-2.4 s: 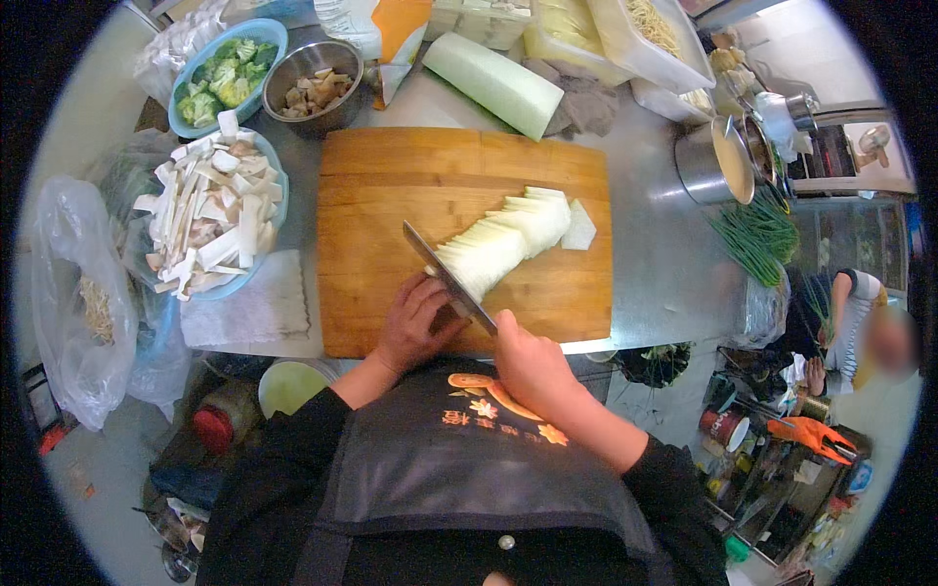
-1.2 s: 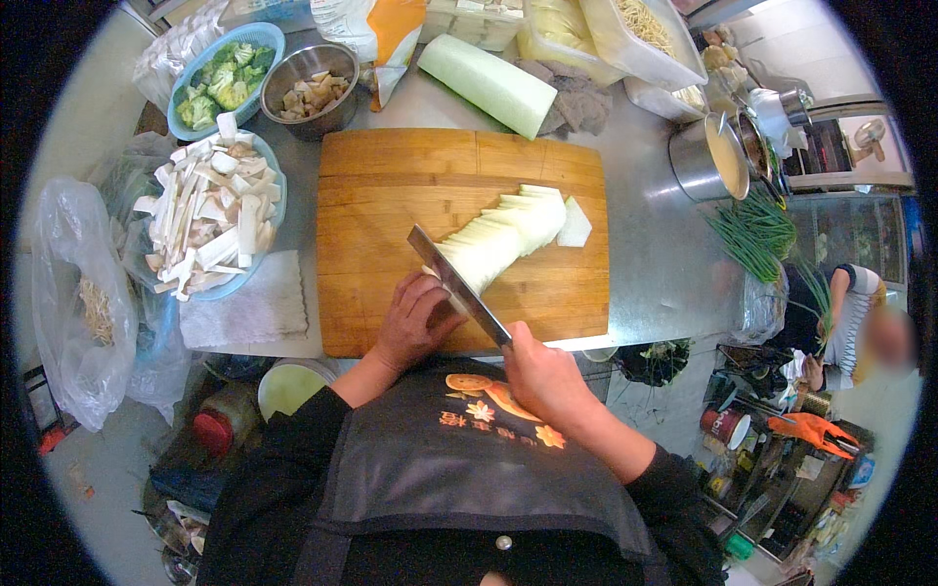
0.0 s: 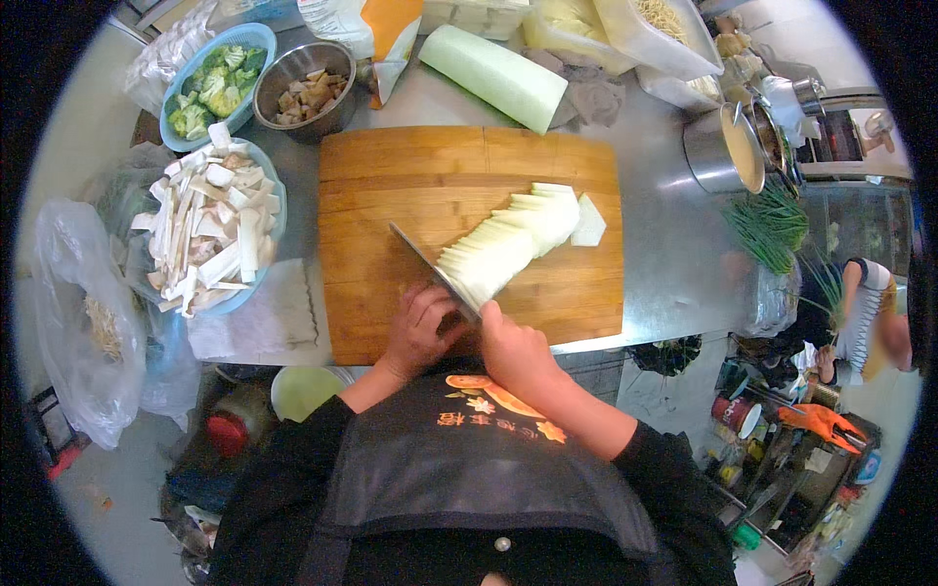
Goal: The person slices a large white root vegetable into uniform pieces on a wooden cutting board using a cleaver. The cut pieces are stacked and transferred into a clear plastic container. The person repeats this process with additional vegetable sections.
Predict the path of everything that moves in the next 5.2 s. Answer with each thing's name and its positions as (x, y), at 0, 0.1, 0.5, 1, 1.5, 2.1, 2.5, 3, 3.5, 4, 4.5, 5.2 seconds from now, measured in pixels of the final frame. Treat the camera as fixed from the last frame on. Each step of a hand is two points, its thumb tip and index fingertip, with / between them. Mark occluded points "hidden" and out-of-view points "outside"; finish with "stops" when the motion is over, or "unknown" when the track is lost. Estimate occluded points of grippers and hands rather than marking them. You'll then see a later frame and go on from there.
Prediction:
steel cleaver with black handle: (438, 274) (438, 273) (424, 280) (434, 291) (510, 288) (606, 265) (616, 267) (599, 222) stops
row of white vegetable slices: (507, 245) (507, 245) (507, 245) (507, 245) (507, 245) (507, 245) (507, 245) (507, 245) (507, 245) (507, 245) (507, 245) (462, 238)
white vegetable end piece: hidden hidden (431, 294) (425, 295) (457, 283) (510, 263) (518, 248) (525, 261) (582, 299) (607, 357) hidden hidden
left hand: (464, 325)/(455, 303) (464, 325)/(453, 302) (453, 331)/(439, 306) (439, 326)/(428, 294) (449, 279)/(486, 239) (514, 239)/(520, 237) (520, 230)/(529, 222) (520, 250)/(522, 235) (587, 293)/(589, 279) (588, 292)/(586, 283) (564, 269)/(558, 267) (551, 181)/(538, 180)
right hand: (494, 335)/(493, 323) (493, 335)/(490, 321) (478, 342)/(478, 327) (491, 359)/(483, 333) (528, 368)/(530, 331) (594, 324)/(588, 315) (602, 296)/(601, 289) (576, 263)/(599, 245) (593, 302)/(576, 284) (610, 368)/(608, 361) (697, 367)/(696, 367) (597, 258)/(595, 247)

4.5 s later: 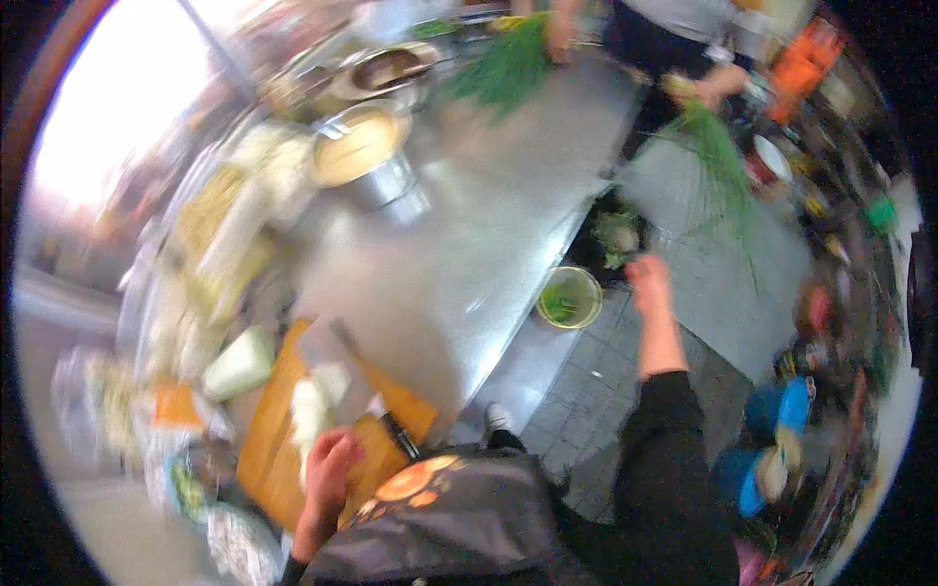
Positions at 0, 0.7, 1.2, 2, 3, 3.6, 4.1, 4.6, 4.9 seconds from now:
clear plastic container: (164, 325) (164, 325) (164, 325) (164, 325) (200, 261) (400, 293) (403, 285) stops
row of white vegetable slices: (309, 418) (334, 444) (339, 448) (358, 449) (348, 452) (333, 455) stops
small stack of white slices: hidden hidden hidden hidden (214, 295) (214, 295) (373, 322) (343, 311) (350, 310)
left hand: (342, 439)/(348, 435) (323, 369)/(326, 370) (325, 394)/(330, 396) (343, 396)/(349, 392) (329, 399)/(338, 403) (313, 408)/(319, 406) (309, 415)/(315, 414) (314, 418)/(320, 415) (308, 414)/(322, 410)
right hand: (630, 264)/(631, 265) (383, 379)/(383, 368) (357, 381)/(354, 370) (215, 327)/(205, 311) (273, 264)/(281, 250) (460, 370)/(464, 355) (409, 342)/(389, 309) (347, 322)/(355, 288) (348, 368)/(342, 356)

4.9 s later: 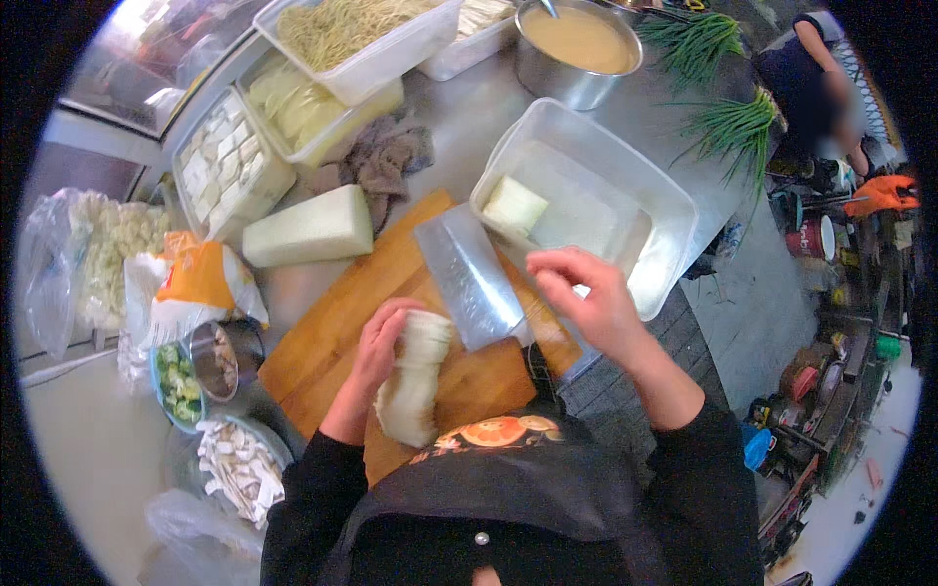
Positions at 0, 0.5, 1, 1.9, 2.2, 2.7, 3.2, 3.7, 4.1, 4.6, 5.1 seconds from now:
row of white vegetable slices: (416, 377) (410, 382) (409, 383) (413, 373) (412, 406) stops
stack of white vegetable slices: hidden hidden hidden hidden (401, 331) (498, 237) (631, 205) (626, 209) (621, 212) (633, 201) (633, 201)
left hand: (403, 312)/(419, 310) (380, 315)/(409, 287) (397, 316)/(412, 282) (416, 383)/(404, 359) (394, 374)/(388, 352) (356, 356)/(352, 339) (378, 364)/(376, 345) (511, 292)/(532, 249) (525, 249)/(536, 240) (383, 394)/(369, 368) (414, 415)/(398, 395)
right hand: (541, 280)/(530, 261) (424, 351)/(424, 297) (410, 342)/(431, 284) (424, 354)/(411, 286) (412, 353)/(389, 312) (491, 285)/(504, 218) (624, 235)/(631, 196) (629, 232)/(627, 195) (632, 220)/(627, 202) (478, 373)/(466, 341) (420, 390)/(407, 357)

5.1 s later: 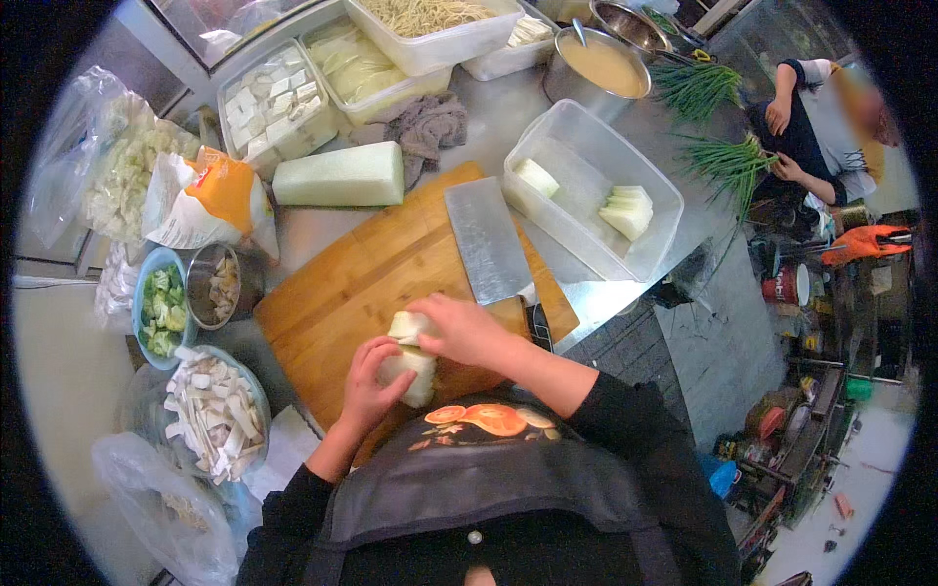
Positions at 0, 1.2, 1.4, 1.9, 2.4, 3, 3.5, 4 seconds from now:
row of white vegetable slices: (412, 366) (403, 374) (398, 379) (410, 373) (411, 383) (397, 388) (395, 379) (541, 197)
stack of white vegetable slices: (409, 327) (610, 224) stops
stack of white vegetable slices: hidden hidden hidden hidden (408, 348) (591, 190) (595, 249) (614, 249)
left hand: (409, 374)/(396, 350) (408, 404)/(388, 346) (406, 411)/(378, 351) (419, 410)/(389, 352) (421, 407)/(392, 354) (392, 408)/(384, 364) (380, 398)/(384, 364) (518, 216)/(533, 171)
right hand: (423, 343)/(414, 310) (616, 242)/(611, 223) (624, 233)/(622, 216) (431, 366)/(421, 341) (421, 357)/(410, 329) (590, 220)/(597, 187) (608, 256)/(608, 253) (640, 239)/(636, 232)

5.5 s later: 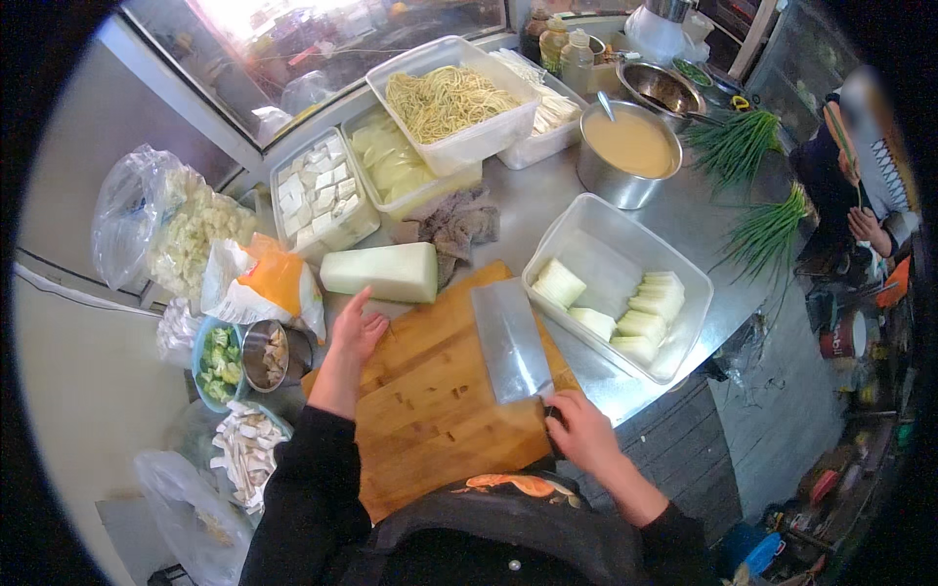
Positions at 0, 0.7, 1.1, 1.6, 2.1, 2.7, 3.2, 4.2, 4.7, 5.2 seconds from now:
steel cleaver with black handle: (513, 347) (511, 347) (514, 344) (510, 351) (392, 430) (392, 440) (388, 435) (392, 430) (407, 414) (410, 411)
long white vegetable section: (380, 272) (382, 286) (415, 400) (425, 405) (439, 396) stops
left hand: (363, 287)/(368, 296) (368, 276)/(375, 274) (408, 402)/(417, 388) (387, 402)/(389, 391) (305, 381)/(331, 352) (330, 375)/(353, 355) (346, 381)/(360, 370) (340, 385)/(348, 369) (352, 364)/(365, 347) (362, 364)/(376, 352)
right hand: (553, 418)/(554, 399) (543, 410)/(543, 373) (547, 408)/(557, 361) (548, 417)/(550, 380) (476, 479)/(446, 458) (464, 492)/(438, 466) (447, 492)/(435, 466) (452, 475)/(438, 457) (472, 467)/(455, 443) (469, 462)/(456, 438)

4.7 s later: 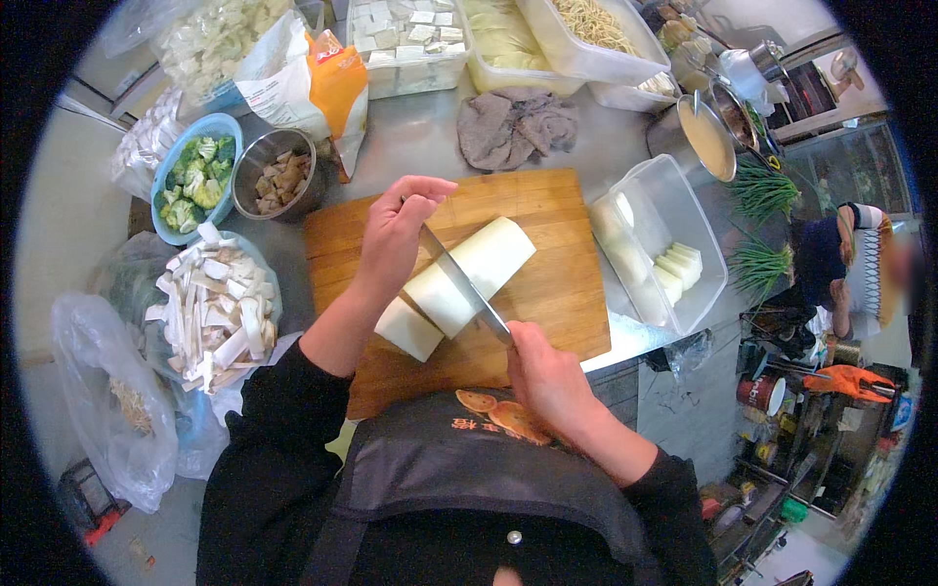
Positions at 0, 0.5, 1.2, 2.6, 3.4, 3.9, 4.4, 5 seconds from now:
steel cleaver with black handle: (465, 283) (458, 281) (459, 293) (467, 248) (569, 266) (539, 275) (529, 275) (529, 285)
long white vegetable section: (472, 275) (472, 275) (472, 275) (472, 275) (488, 256) (483, 300) (492, 294) (495, 295)
white vegetable chunk: (409, 330) (409, 330) (409, 330) (417, 338) (337, 262) stops
white vegetable chunk: hidden hidden (446, 313) (437, 305) (369, 234) stops
left hand: (428, 202)/(449, 189) (419, 210)/(440, 203) (422, 235)/(439, 223) (428, 309)/(414, 268) (478, 290)/(469, 226) (480, 334)/(482, 279) (493, 318)/(510, 287) (495, 319)/(510, 287)
right hand: (514, 361)/(509, 329) (506, 357)/(503, 325) (497, 348)/(492, 329) (504, 330)/(507, 300) (582, 334)/(590, 312) (566, 341)/(567, 315) (555, 338)/(553, 311) (571, 354)/(568, 321)

